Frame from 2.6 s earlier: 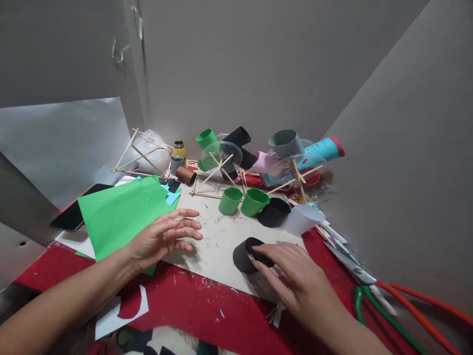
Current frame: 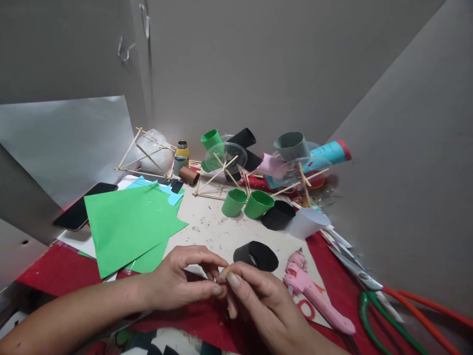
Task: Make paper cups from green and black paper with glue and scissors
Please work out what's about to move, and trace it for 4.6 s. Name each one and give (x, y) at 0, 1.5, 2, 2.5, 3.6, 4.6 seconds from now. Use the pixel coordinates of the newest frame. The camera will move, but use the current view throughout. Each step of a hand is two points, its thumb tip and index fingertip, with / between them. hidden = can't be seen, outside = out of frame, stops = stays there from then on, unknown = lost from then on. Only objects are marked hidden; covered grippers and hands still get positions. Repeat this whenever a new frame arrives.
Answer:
stack of green and blue paper sheets: (129, 225) (129, 225) (129, 225) (124, 229) (87, 211) (92, 213)
right hand: (229, 275)/(229, 304) (286, 207)/(285, 207) (280, 213)/(282, 208) unknown

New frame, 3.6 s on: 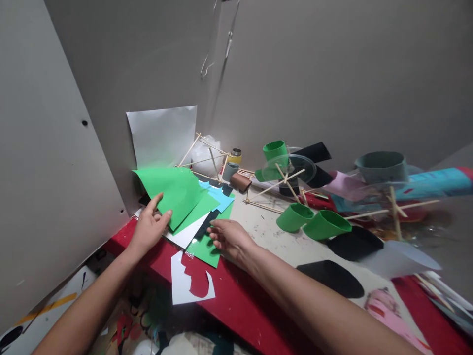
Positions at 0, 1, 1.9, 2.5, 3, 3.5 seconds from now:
left hand: (171, 210)/(163, 195) (195, 218)/(199, 219) (193, 204)/(188, 216) (199, 217)/(199, 220) (191, 213)/(198, 208) (185, 207)/(196, 202)
right hand: (208, 218)/(207, 220) (211, 202)/(212, 202) (208, 198)/(206, 199) (211, 206)/(209, 208) (212, 209)/(211, 211) (214, 210)/(215, 210)

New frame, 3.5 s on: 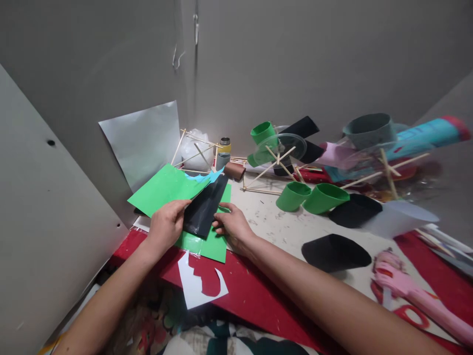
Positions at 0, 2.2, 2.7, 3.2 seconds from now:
black paper sheet with curved edge: (218, 197) hidden (210, 209) hidden
left hand: (181, 210)/(192, 203) (178, 209)/(183, 201) (178, 210)/(185, 202) (198, 226)/(193, 220)

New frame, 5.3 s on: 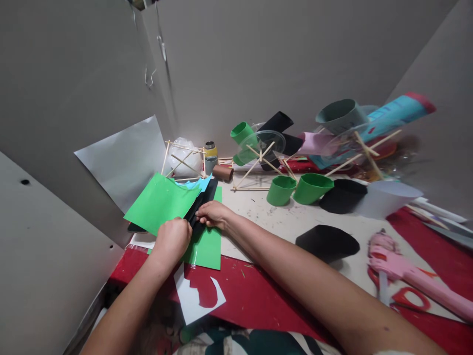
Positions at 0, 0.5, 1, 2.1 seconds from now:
black paper sheet with curved edge: (205, 202) (205, 201) (206, 203) (232, 218)
right hand: (192, 207)/(191, 209) (193, 208)/(193, 210) (196, 208)/(196, 210) (239, 232)/(251, 248)

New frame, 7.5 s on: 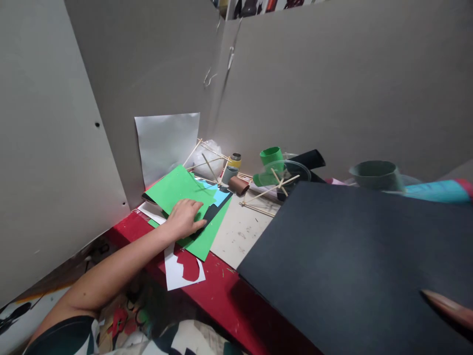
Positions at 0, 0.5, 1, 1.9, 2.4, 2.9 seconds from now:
rectangular black paper sheet: hidden hidden (263, 273) (240, 232) (243, 222) (245, 213)
left hand: (204, 221)/(203, 208) (209, 217)/(208, 209) (202, 209)/(213, 202) (196, 210)/(209, 202) stops

